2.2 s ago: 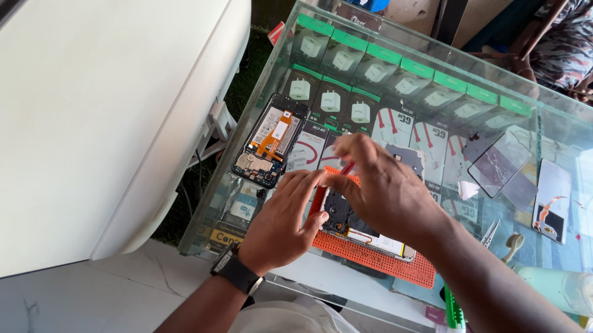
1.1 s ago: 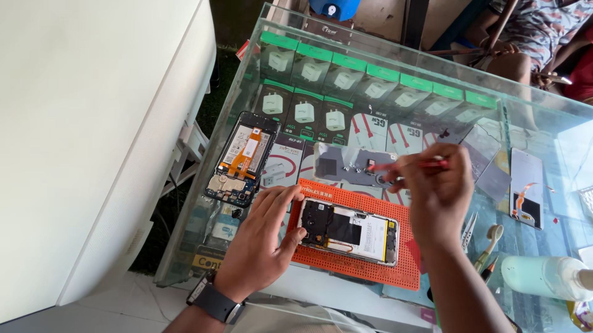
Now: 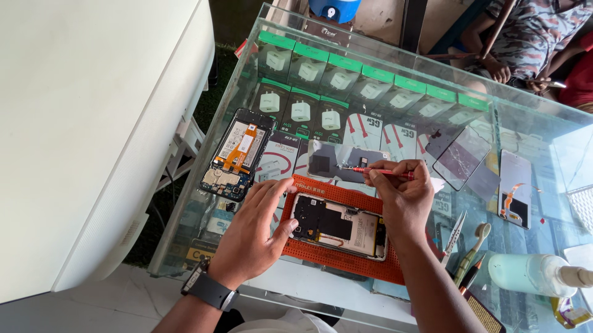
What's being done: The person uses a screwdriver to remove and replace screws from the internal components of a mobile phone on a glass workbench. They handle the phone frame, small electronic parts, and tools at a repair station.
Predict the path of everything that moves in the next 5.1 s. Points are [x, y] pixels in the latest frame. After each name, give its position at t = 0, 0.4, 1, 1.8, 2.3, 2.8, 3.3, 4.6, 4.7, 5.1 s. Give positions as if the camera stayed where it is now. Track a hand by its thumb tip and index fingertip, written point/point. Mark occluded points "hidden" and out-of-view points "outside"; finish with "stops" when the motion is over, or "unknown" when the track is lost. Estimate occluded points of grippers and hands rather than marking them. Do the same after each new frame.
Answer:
red precision screwdriver: [382, 172] [383, 172] [398, 196] [367, 223] [366, 222] [367, 223] [367, 222] [336, 201] [323, 209] [334, 199]
right hand: [376, 172]/[395, 171] [380, 171]/[397, 173] [387, 197]/[409, 197] [365, 225]/[382, 222] [364, 223]/[382, 221] [365, 224]/[383, 222] [364, 224]/[382, 222] [320, 214]/[338, 187] [317, 217]/[322, 195] [323, 202]/[337, 190]

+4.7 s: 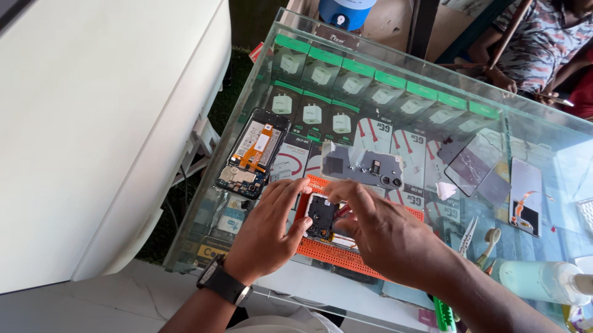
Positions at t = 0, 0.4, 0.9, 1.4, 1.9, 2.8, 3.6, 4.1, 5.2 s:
red precision screwdriver: [345, 209] [355, 200] [345, 205] [405, 178] [396, 173] [398, 170] [394, 165] stops
right hand: [338, 217]/[343, 196] [344, 203]/[357, 191] [345, 210]/[352, 196] [399, 177]/[421, 173] [391, 173]/[411, 169] [394, 170]/[414, 166] [390, 164]/[411, 160] stops

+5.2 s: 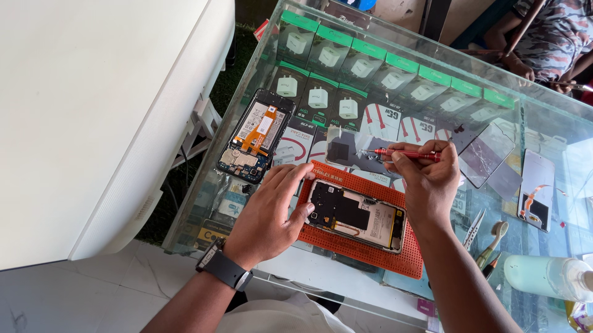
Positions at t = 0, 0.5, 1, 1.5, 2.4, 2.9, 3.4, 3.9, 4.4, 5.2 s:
red precision screwdriver: [405, 154] [405, 155] [412, 164] [408, 207] [444, 241] [449, 246] [449, 243] [451, 245] [394, 213] [386, 213]
right hand: [399, 153]/[421, 149] [400, 153]/[421, 150] [408, 164]/[431, 162] [401, 208]/[425, 206] [443, 240]/[458, 233] [450, 240]/[457, 237] [451, 243]/[461, 232] [455, 242]/[464, 232] [390, 216]/[410, 207] [383, 215]/[402, 208]

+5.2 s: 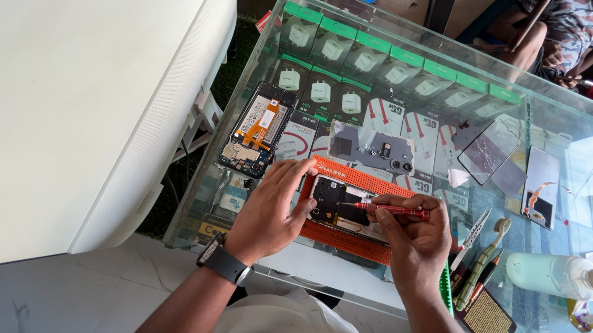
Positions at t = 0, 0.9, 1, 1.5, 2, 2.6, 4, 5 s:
red precision screwdriver: [389, 209] [385, 222] [385, 221] [383, 222] [380, 221] [383, 219] [382, 218] [357, 203]
left hand: [314, 200]/[313, 158] [314, 199]/[313, 158] [315, 200]/[313, 158] [315, 201]/[313, 158] [315, 198]/[312, 157] [314, 201]/[313, 158] [318, 218]/[325, 216] [307, 199]/[316, 192]
right hand: [385, 211]/[405, 204] [381, 225]/[402, 214] [380, 224]/[402, 214] [378, 224]/[398, 212] [374, 225]/[396, 212] [379, 219]/[397, 208] [373, 221]/[393, 207] [338, 218]/[356, 194]

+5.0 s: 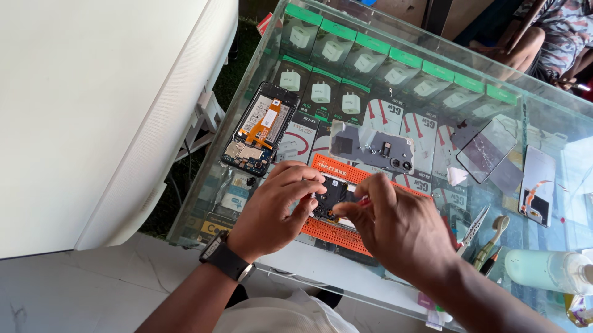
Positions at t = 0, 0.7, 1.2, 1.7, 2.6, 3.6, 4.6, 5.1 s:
red precision screwdriver: [362, 202] [344, 213] [354, 205] [361, 209] [409, 153] [395, 180] [366, 188] [365, 187]
left hand: [312, 198]/[321, 190] [313, 196]/[321, 186] [312, 196]/[319, 180] [314, 195]/[322, 181] [316, 196]/[323, 179] [313, 194]/[320, 176] stops
right hand: [344, 216]/[362, 193] [341, 221]/[350, 201] [337, 219]/[353, 193] [346, 211]/[363, 203] [402, 151]/[428, 148] [384, 184]/[410, 175] [361, 191]/[383, 183] [357, 190]/[380, 182]

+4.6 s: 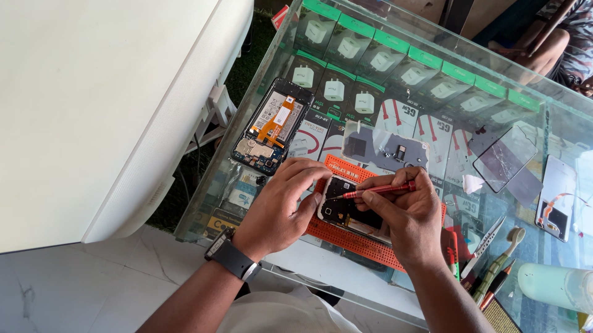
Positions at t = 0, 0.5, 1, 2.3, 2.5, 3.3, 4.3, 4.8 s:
red precision screwdriver: [375, 191] [374, 190] [354, 193] [346, 179] [340, 182] [333, 190] [440, 155] [439, 158]
right hand: [370, 193]/[393, 187] [366, 193]/[390, 185] [344, 200]/[359, 189] [327, 193]/[349, 168] [328, 185]/[342, 164] [333, 194]/[340, 175] [433, 155]/[460, 151] [432, 158]/[460, 154]

